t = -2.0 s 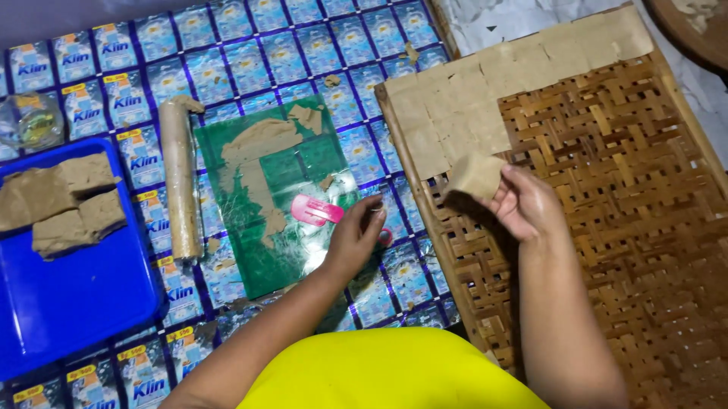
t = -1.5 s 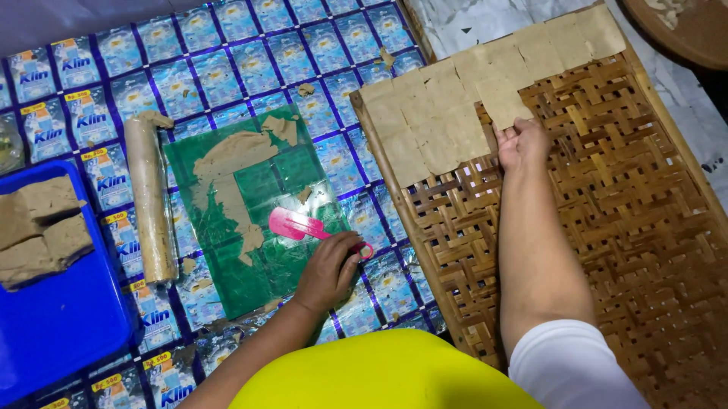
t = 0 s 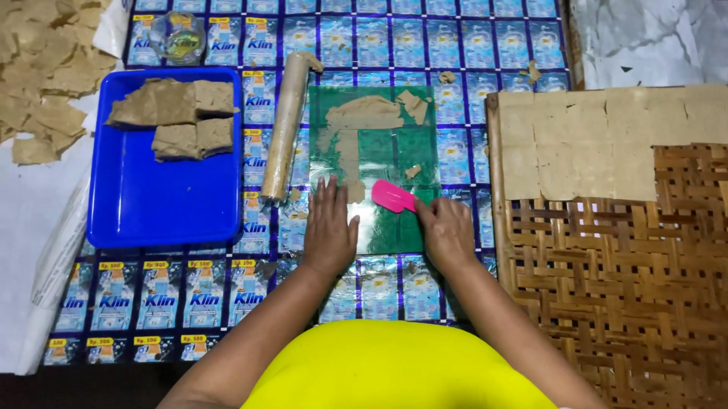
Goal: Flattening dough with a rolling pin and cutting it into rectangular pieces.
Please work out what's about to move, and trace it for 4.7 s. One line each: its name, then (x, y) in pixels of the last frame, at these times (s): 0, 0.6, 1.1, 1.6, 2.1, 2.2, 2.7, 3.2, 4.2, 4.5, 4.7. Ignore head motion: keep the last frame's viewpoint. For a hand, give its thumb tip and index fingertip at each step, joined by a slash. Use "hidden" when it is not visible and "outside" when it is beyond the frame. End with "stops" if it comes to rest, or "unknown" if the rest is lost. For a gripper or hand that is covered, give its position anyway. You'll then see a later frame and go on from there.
pink plastic spatula: (409, 202) (361, 168) (378, 148) (393, 124) (375, 117) (374, 118) (384, 123) (420, 118) (362, 130) (341, 128) (358, 134)
ragged tan dough sheet: (359, 118) (359, 118) (359, 118) (354, 116) (352, 107) (346, 103) (361, 102) (357, 102) (341, 113) (352, 112) (352, 104)
left hand: (355, 216)/(345, 187) (327, 212)/(326, 179) (338, 146)/(315, 125) (331, 129)/(320, 107) (348, 110)/(350, 107) (347, 120)/(355, 107) (372, 121)/(376, 108) (335, 102)/(339, 75) (325, 120)/(327, 106) (326, 124)/(324, 120) (333, 113)/(334, 99)
right hand: (426, 217)/(413, 204) (378, 178)/(365, 170) (389, 161)/(382, 160) (399, 142)/(397, 139) (385, 152)/(384, 124) (377, 152)/(378, 121) (389, 148)/(387, 124) (435, 129)/(434, 124) (364, 150)/(368, 148) (349, 157)/(353, 146) (362, 152)/(365, 152)

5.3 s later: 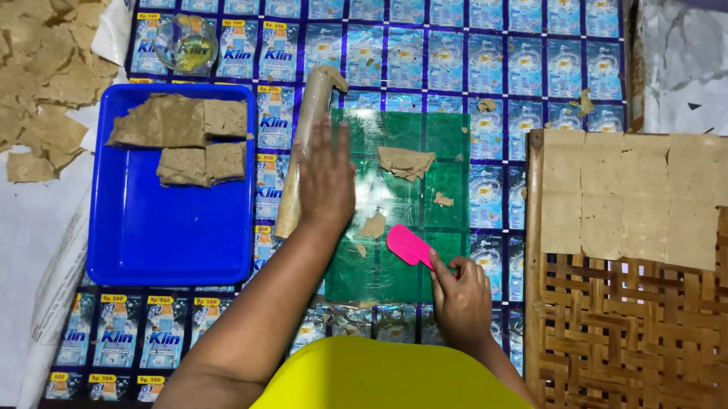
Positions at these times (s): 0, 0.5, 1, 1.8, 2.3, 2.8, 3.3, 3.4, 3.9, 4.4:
plastic-wrapped rolling pin: (300, 150) (373, 158) (392, 147) (387, 147) (389, 138) (387, 178) (389, 155) (389, 148) (391, 151) (390, 190)
left hand: (348, 164)/(339, 123) (369, 189)/(369, 145) (386, 122)/(367, 101) (369, 131)/(360, 104) (370, 109)/(357, 78) (372, 179)/(364, 148) (370, 134)/(363, 111) (368, 118)/(361, 95) (364, 131)/(357, 99) (369, 189)/(364, 158)
right hand: (434, 275)/(433, 251) (468, 168)/(467, 142) (433, 129)/(434, 106) (425, 132)/(432, 103) (422, 108)/(435, 82) (420, 178)/(445, 144) (425, 135)/(436, 111) (427, 119)/(436, 93) (424, 123)/(436, 96) (420, 189)/(441, 153)

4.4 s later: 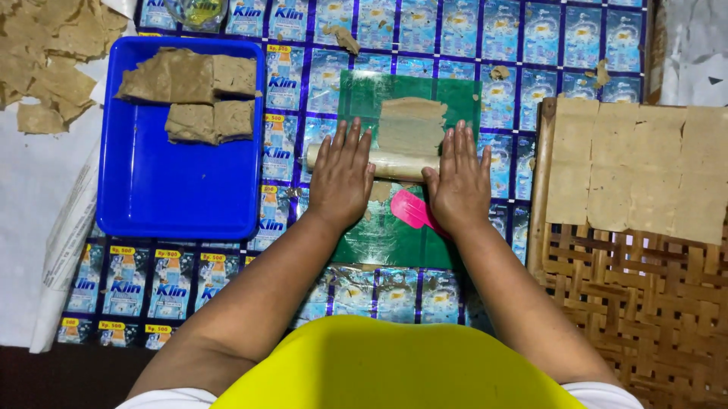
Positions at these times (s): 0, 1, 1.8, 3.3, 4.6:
plastic-wrapped rolling pin: (392, 165) (390, 210) (403, 140) (403, 169) (402, 154)
ragged tan dough sheet: (411, 132) (400, 166) (409, 171) stops
left hand: (373, 165)/(368, 133) (370, 221)/(376, 192) (389, 116)/(384, 92) (386, 131)/(375, 94) (375, 106)/(364, 67)
right hand: (425, 168)/(449, 131) (417, 181)/(419, 167) (440, 112)/(451, 87) (437, 131)/(454, 108) (435, 101)/(458, 72)

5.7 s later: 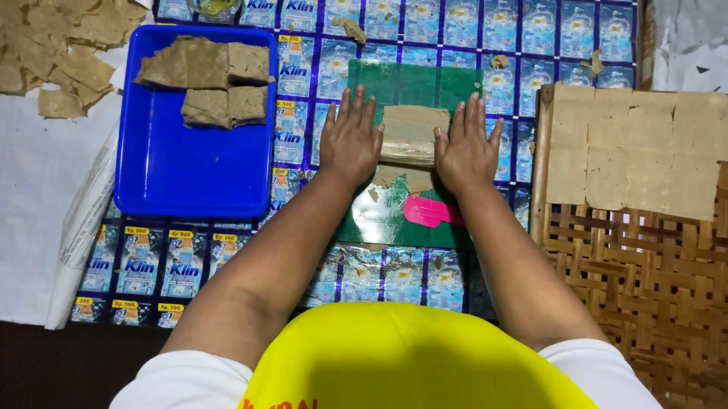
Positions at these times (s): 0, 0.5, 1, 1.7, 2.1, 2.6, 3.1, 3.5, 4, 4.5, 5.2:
pink plastic spatula: (433, 212) (433, 212) (433, 212) (433, 212) (433, 212) (433, 212) (433, 212) (433, 212) (433, 212) (442, 254) (489, 151)
plastic-wrapped rolling pin: (404, 152) (403, 159) (402, 188) (400, 125) (401, 134) (412, 162) (415, 179) (410, 200) (411, 234) (329, 147) (322, 152)
left hand: (382, 127)/(372, 100) (382, 138)/(374, 110) (365, 191)/(368, 157) (376, 82)/(363, 52) (374, 111)/(368, 81) (381, 113)/(373, 80) (384, 154)/(378, 125) (384, 185)/(376, 156) (377, 246)/(371, 213) (329, 207)/(307, 189) (323, 210)/(306, 185)
right hand: (435, 130)/(461, 106) (435, 141)/(459, 115) (431, 198)/(454, 160) (443, 86)/(454, 63) (439, 110)/(453, 88) (458, 120)/(473, 98) (454, 159)/(464, 132) (449, 193)/(465, 162) (460, 248)/(480, 213) (460, 275)/(449, 251) (505, 157)/(505, 158)

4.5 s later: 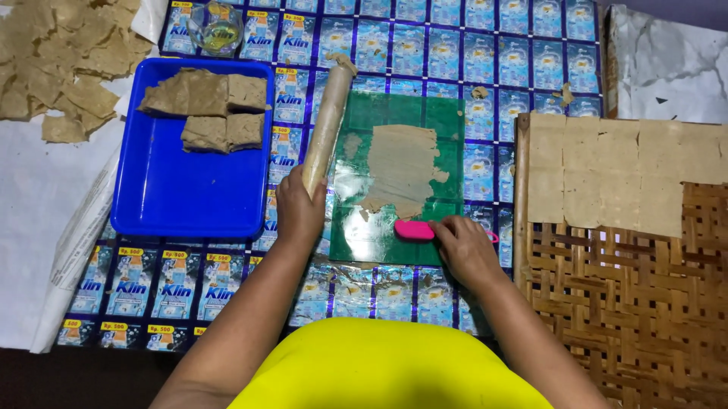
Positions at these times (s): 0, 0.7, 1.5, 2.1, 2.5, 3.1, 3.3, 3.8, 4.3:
pink plastic spatula: (425, 231) (464, 144) (419, 137) (447, 171) (457, 196) (413, 196) (402, 197) (402, 208) (443, 214)
jagged dough trimming: hidden hidden hidden hidden hidden (387, 207) (387, 207) (378, 210) (362, 210)
right hand: (442, 246)/(431, 224) (476, 144)/(476, 145) (427, 137)/(429, 138) (455, 173)/(458, 171) (468, 199)/(468, 199) (420, 195)/(419, 196) (408, 196)/(407, 196) (407, 211)/(407, 209) (433, 227)/(441, 233)

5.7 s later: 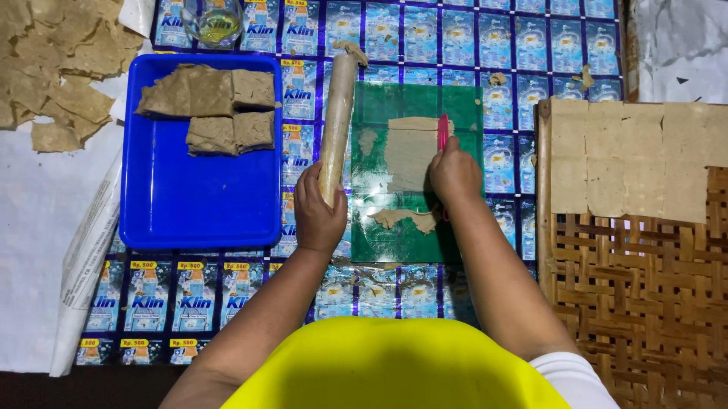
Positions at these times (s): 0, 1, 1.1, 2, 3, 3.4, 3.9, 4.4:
pink plastic spatula: (442, 136) (410, 190) (410, 182) (441, 122) (448, 164) (444, 168) (456, 151) (463, 133)
narrow straight dough strip: (415, 124) (415, 124) (415, 124) (413, 125) (429, 106) stops
right hand: (441, 154)/(448, 152) (406, 210)/(414, 209) (407, 202)/(414, 200) (454, 135)/(459, 132) (445, 179)/(452, 190) (441, 184)/(447, 195) (455, 167)/(461, 178) (467, 144)/(472, 151)

